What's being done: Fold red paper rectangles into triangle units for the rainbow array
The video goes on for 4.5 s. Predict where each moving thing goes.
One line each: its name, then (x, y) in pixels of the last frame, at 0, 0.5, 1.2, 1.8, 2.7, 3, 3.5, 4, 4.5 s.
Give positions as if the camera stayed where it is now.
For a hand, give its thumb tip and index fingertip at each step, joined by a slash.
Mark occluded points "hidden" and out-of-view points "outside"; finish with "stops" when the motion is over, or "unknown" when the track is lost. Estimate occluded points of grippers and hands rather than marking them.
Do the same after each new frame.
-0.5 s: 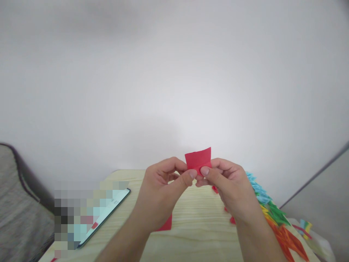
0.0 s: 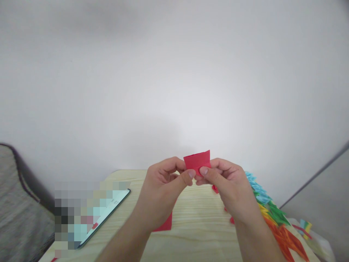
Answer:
small folded red paper: (197, 163) (195, 163) (196, 164) (196, 163) (196, 165) (194, 162) (192, 160) (191, 158) (193, 161)
left hand: (198, 172)/(191, 180) (197, 172)/(193, 177) (195, 172)/(192, 177) (196, 172)/(190, 178) (194, 171)/(190, 177) (192, 168)/(189, 175) (189, 165)/(186, 171) (189, 165)/(187, 170) (195, 170)/(194, 173)
right hand: (201, 168)/(199, 171) (199, 167)/(198, 172) (199, 168)/(197, 171) (196, 171)/(194, 175) (194, 174)/(191, 177) (196, 172)/(194, 178) (198, 172)/(198, 182) (199, 171)/(197, 176) (201, 165)/(199, 170)

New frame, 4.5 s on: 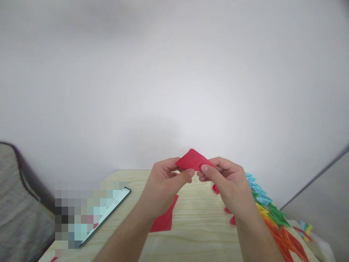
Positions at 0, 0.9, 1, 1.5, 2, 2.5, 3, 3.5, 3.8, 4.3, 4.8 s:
small folded red paper: (194, 161) (194, 169) (194, 170) (197, 180) (195, 172) (194, 168) (193, 167) stops
left hand: (196, 170)/(195, 174) (198, 171)/(196, 172) (197, 172)/(195, 165) (188, 194)/(202, 188) (192, 182)/(194, 185) (192, 173)/(187, 173) (192, 170)/(183, 169) stops
right hand: (202, 165)/(200, 170) (199, 172)/(199, 178) (200, 171)/(201, 179) (202, 175)/(201, 181) (197, 177)/(195, 179) (196, 174)/(195, 178) (195, 174)/(197, 178) (194, 177)/(192, 181) (193, 176)/(191, 183) (193, 177)/(193, 187) (196, 177)/(191, 183)

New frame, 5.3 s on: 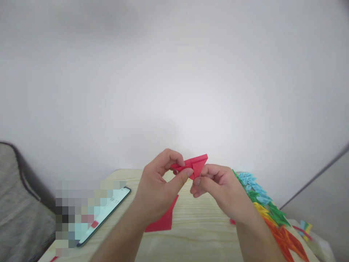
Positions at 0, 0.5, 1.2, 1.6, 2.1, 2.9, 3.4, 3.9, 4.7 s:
small folded red paper: (193, 165) (194, 166) (196, 165) (198, 165) (198, 163) (191, 181) (193, 176) (192, 177) (183, 186)
left hand: (189, 169)/(183, 169) (191, 170)/(184, 169) (190, 170)/(187, 165) (189, 170)/(188, 160) (189, 170)/(187, 159) (194, 177)/(194, 176) (189, 172)/(187, 173) (190, 177)/(192, 181) (188, 185)/(186, 179)
right hand: (196, 180)/(193, 185) (199, 182)/(198, 189) (200, 179)/(199, 186) (203, 176)/(203, 182) (200, 174)/(200, 181) (198, 188)/(195, 196) (198, 172)/(198, 176) (197, 174)/(197, 179) (193, 192)/(191, 197)

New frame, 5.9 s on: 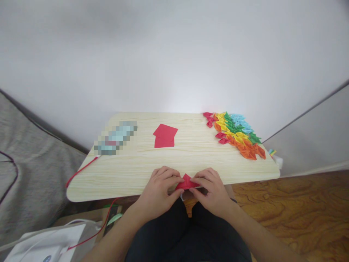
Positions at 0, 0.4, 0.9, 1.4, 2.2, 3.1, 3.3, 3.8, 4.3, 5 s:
small folded red paper: (187, 183) (184, 181) (181, 184) (180, 174) (182, 173) (180, 173) (180, 174) (179, 175) (179, 174) (177, 184)
left hand: (182, 190)/(185, 184) (180, 189)/(182, 182) (175, 186)/(180, 186) (175, 177)/(179, 176) (175, 175)/(178, 176) (172, 179)/(182, 180) (170, 180)/(182, 179) (168, 181)/(176, 182) (168, 186)/(177, 183) (169, 194)/(176, 191)
right hand: (193, 188)/(190, 182) (190, 188)/(186, 180) (186, 188)/(183, 184) (186, 175)/(184, 176) (191, 172)/(190, 173) (186, 174)/(186, 176) (188, 173)/(185, 172) (188, 175)/(185, 176) (183, 188)/(180, 180) (179, 193)/(178, 190)

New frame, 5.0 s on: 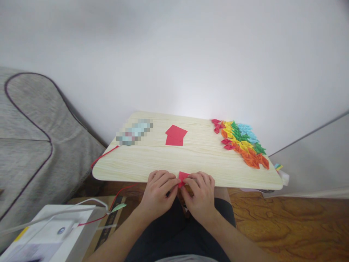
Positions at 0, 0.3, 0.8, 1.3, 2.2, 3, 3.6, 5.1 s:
small folded red paper: (183, 178) (187, 174) (190, 167) stops
left hand: (176, 185)/(182, 183) (178, 178)/(182, 171) (184, 169)/(187, 158) (184, 173)/(186, 173) (183, 171)/(182, 172) (183, 170)/(181, 172) (182, 169)/(180, 170) (176, 183)/(186, 174)
right hand: (184, 186)/(184, 183) (189, 177)/(188, 177) (197, 166)/(197, 163) (197, 168)/(196, 169) (195, 170)/(197, 171) (195, 167)/(199, 170) (195, 167)/(199, 171) (186, 189)/(188, 172)

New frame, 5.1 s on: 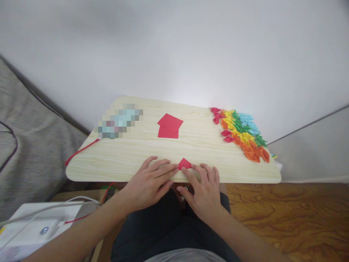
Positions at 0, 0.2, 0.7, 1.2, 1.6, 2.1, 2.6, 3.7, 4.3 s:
small folded red paper: (184, 164) (184, 166) (183, 173) (211, 77) (218, 51) (216, 56) (215, 59) (217, 54) (215, 57)
left hand: (169, 182)/(181, 172) (171, 185)/(180, 174) (178, 175)/(184, 173) (205, 70)/(203, 79) (212, 43)/(210, 52) (214, 43)/(214, 55) (207, 52)/(206, 57) (212, 44)/(215, 52) (209, 48)/(208, 56)
right hand: (181, 188)/(183, 170) (185, 185)/(184, 172) (189, 172)/(185, 172) (214, 76)/(208, 79) (229, 43)/(220, 52) (223, 50)/(217, 58) (226, 50)/(215, 62) (226, 46)/(219, 61) (224, 51)/(217, 62)

